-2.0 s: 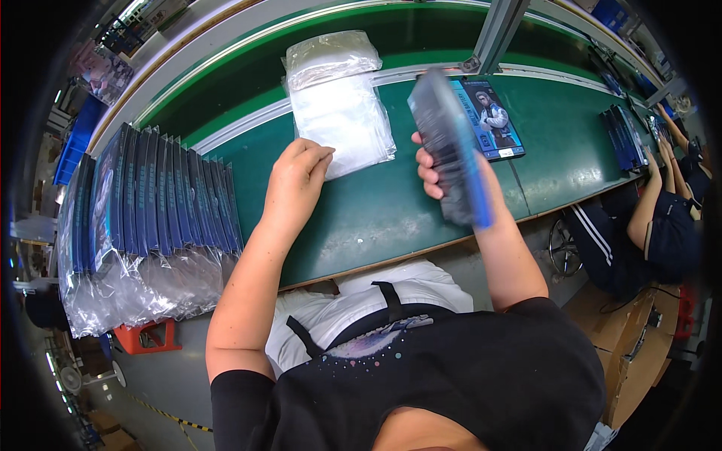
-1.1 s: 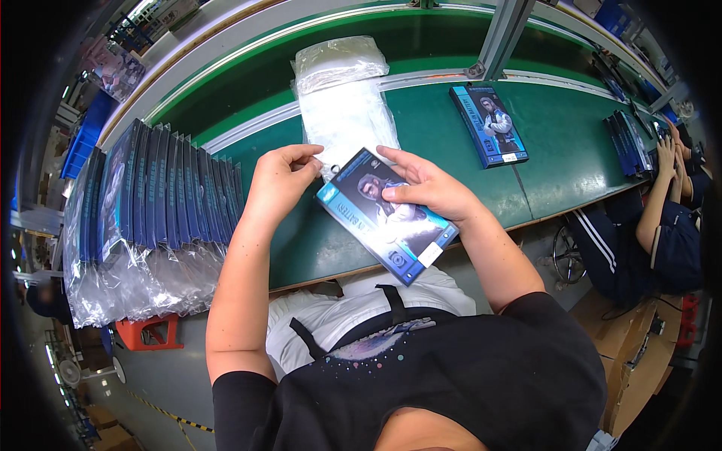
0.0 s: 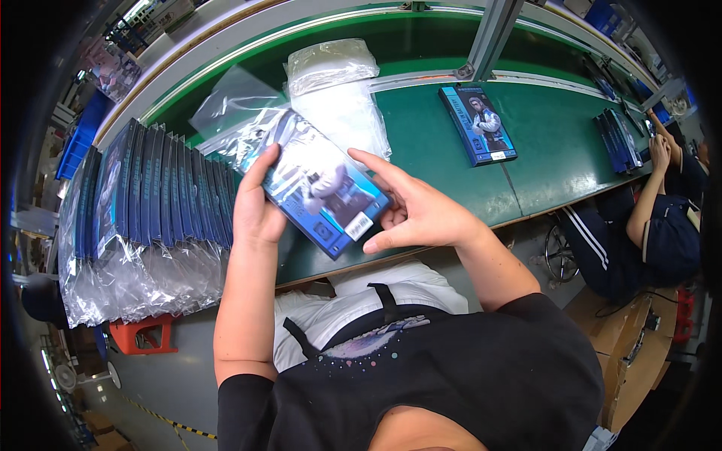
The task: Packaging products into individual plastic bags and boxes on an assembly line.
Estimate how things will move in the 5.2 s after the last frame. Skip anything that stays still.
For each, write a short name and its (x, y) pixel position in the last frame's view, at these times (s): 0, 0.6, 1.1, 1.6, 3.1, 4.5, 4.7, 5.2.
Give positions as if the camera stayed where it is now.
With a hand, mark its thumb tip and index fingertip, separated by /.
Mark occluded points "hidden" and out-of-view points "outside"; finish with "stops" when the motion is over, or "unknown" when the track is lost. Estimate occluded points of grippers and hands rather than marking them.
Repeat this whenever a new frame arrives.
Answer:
blue battery box: (319, 184) (389, 197) (197, 173) (116, 184) (111, 179) stops
blue battery box: (477, 125) (477, 125) (477, 125) (477, 125) (382, 207) (419, 165) (401, 198) (312, 226)
clear plastic bag: (276, 141) (384, 201) (194, 186) (118, 205) (109, 198) stops
clear plastic bag: (344, 118) (344, 118) (344, 118) (344, 118) (338, 125) (424, 181) (398, 202) (304, 233)
left hand: (280, 150)/(294, 139) (320, 196)/(358, 200) (171, 277)/(130, 220) (132, 213)/(110, 186) (311, 163)/(314, 157) (350, 204)/(380, 198) (344, 201)/(372, 211) (263, 287)/(260, 216)
right hand: (368, 245)/(356, 159) (349, 255)/(321, 243) (439, 137)/(434, 116) (446, 133)/(438, 124) (382, 181)/(361, 158) (456, 164)/(444, 153) (361, 259)/(338, 250) (416, 161)/(409, 152)

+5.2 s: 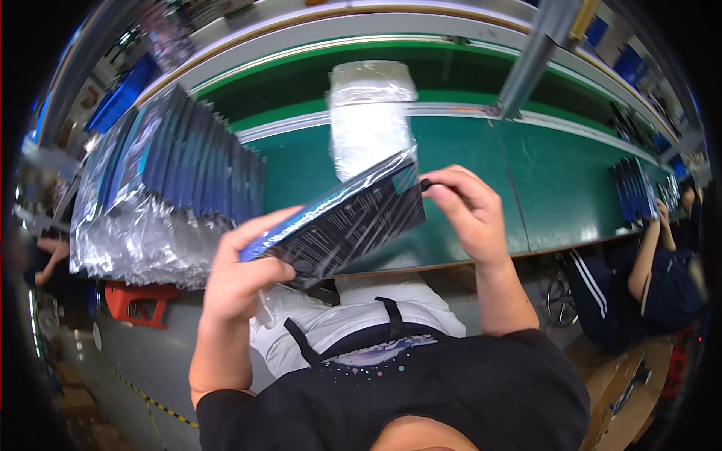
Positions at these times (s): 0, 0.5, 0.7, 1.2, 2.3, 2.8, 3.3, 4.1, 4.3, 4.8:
blue battery box: (338, 223) (135, 151) (119, 152) (119, 152) hidden hidden hidden hidden hidden hidden
stack of bagged blue boxes: (167, 189) (167, 189) (167, 189) (174, 197) (135, 199) (139, 207) stops
clear plastic bag: (329, 229) (131, 169) (116, 176) (116, 176) hidden hidden hidden hidden hidden hidden
left hand: (280, 272)/(290, 206) (147, 161)/(132, 142) (200, 158)/(166, 116) (309, 179)/(286, 161) (221, 186)/(218, 173) (217, 190)/(215, 178) (241, 216)/(227, 199) (263, 226)/(252, 203) (262, 229)/(252, 205) (248, 227)/(240, 205)
right hand: (441, 182)/(435, 173) (461, 176)/(453, 181) (464, 176)/(455, 181) (461, 179)/(454, 184) (449, 182)/(441, 185) (454, 172)/(445, 178) (488, 194)/(501, 186) (510, 185)/(530, 176) (515, 192)/(535, 183) (493, 193)/(514, 185)

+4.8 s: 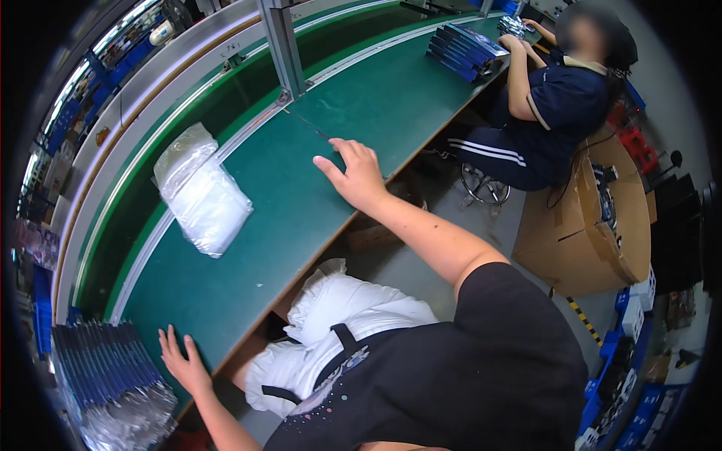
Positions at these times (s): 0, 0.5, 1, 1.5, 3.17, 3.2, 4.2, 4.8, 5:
blue battery box: hidden hidden hidden hidden (420, 47) (418, 50) (299, 111) (320, 85) (300, 82)
stack of blue battery boxes: (466, 53) (466, 53) (466, 53) (463, 53) (413, 57) (410, 61) (317, 147) (317, 123) (317, 123)
left hand: (185, 339)/(168, 327) (200, 318)/(180, 300) (365, 229)/(349, 183) (366, 245)/(353, 191) (372, 226)/(359, 183) (372, 226)/(359, 183) (261, 102)/(301, 105) (249, 232)/(242, 211) (222, 259)/(221, 242)
right hand: (319, 163)/(334, 141) (378, 119)/(385, 109) (512, 66)/(502, 66) (503, 58)/(494, 63) (431, 35)/(433, 39) (427, 40)/(430, 44) (300, 102)/(298, 119) (306, 79)/(336, 35) (303, 107)/(315, 55)

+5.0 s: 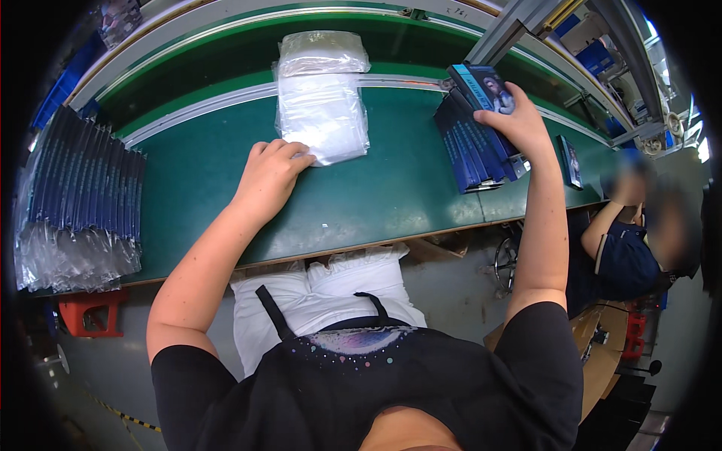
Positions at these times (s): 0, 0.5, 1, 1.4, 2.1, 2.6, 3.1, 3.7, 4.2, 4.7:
blue battery box: (485, 94) (394, 187) (359, 202) (349, 195) (343, 184) (316, 179) (373, 225) (211, 172) stops
blue battery box: hidden (496, 126) (496, 126) (496, 126) (496, 126) (496, 126) (496, 126) (496, 126) (500, 116) (346, 196)
clear plastic bag: (323, 118) (319, 118) (320, 112) (317, 113) (318, 119) (289, 121) (364, 239) (208, 186) stops
clear plastic bag: hidden hidden hidden hidden hidden hidden (319, 118) (319, 118) (336, 111) (342, 110)
left hand: (296, 171)/(309, 156) (309, 150)/(313, 141) (297, 149)/(305, 147) (292, 155)/(301, 144) (296, 170)/(302, 152) (299, 149)/(308, 142) (333, 196)/(367, 210) (254, 183)/(243, 156) (309, 156)/(322, 148) (307, 150)/(314, 138)
right hand: (478, 117)/(510, 85) (404, 171)/(380, 163) (363, 181)/(351, 151) (354, 179)/(363, 144) (354, 168)/(365, 161) (350, 251)/(362, 150) (351, 243)/(340, 218) (473, 117)/(497, 83) (499, 110)/(491, 93) (351, 177)/(325, 158)

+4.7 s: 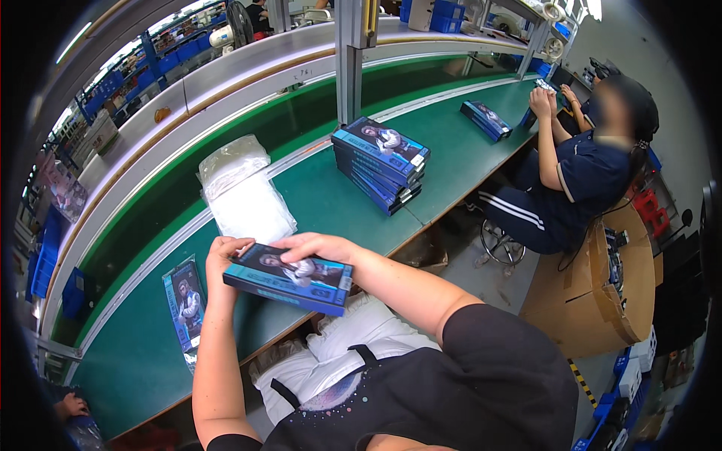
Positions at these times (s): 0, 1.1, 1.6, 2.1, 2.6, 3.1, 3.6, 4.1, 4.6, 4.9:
blue battery box: (288, 277) (285, 290) (238, 217) (203, 273) (184, 320) (176, 314) stops
blue battery box: (381, 144) (381, 144) (381, 144) (381, 144) (381, 144) (349, 141) (284, 288) (287, 292) (293, 293) (289, 287)
clear plastic bag: (252, 212) (246, 249) (252, 233) (206, 298) (186, 337) (179, 329) stops
clear plastic bag: hidden hidden hidden hidden (237, 234) (248, 221) (247, 215) (245, 220) (252, 221) (249, 230)
left hand: (249, 255)/(250, 243) (240, 266)/(249, 258) (280, 270)/(307, 261) (225, 292)/(201, 263) (203, 313)/(180, 292) (252, 270)/(257, 258) (232, 265)/(234, 253) (219, 264)/(221, 259) (237, 281)/(238, 266) (243, 282)/(234, 269)
right hand: (286, 261)/(264, 255) (283, 266)/(299, 268) (312, 231)/(301, 189) (278, 318)/(251, 287) (352, 135)/(346, 123) (343, 173)/(359, 121) (280, 266)/(261, 254) (279, 273)/(266, 261) (283, 274)/(283, 249) (288, 269)/(302, 264)

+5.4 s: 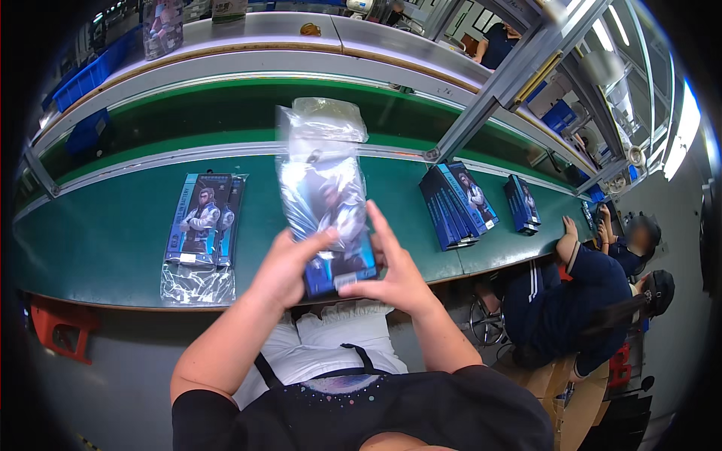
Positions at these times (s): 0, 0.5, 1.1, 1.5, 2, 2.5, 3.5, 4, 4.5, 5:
blue battery box: (331, 231) (358, 249) (199, 215) (192, 218) stops
blue battery box: (472, 196) (472, 196) (472, 196) (458, 192) (418, 235) (348, 267) (349, 280) (348, 281) (322, 270) (422, 213)
clear plastic bag: (322, 186) (354, 253) (193, 234) stops
clear plastic bag: hidden (325, 180) (325, 180) (322, 181) (326, 181) (326, 184) (320, 193) (319, 201) (307, 204) (407, 223)
left hand: (331, 232)/(336, 224) (328, 256)/(344, 256) (213, 238)/(196, 198) (307, 227)/(318, 217) (313, 219)/(316, 209) (307, 225)/(314, 212) (291, 231)/(301, 220) (303, 256)/(317, 243) (301, 222)/(313, 221) (341, 242)/(366, 246)
right hand: (346, 285)/(374, 204) (331, 311)/(313, 298) (433, 204)/(430, 195) (442, 205)/(472, 176) (438, 211)/(389, 213) (359, 246)/(341, 220) (353, 263)/(352, 227) (353, 262)/(359, 240) (340, 283)/(338, 252) (418, 225)/(416, 214)

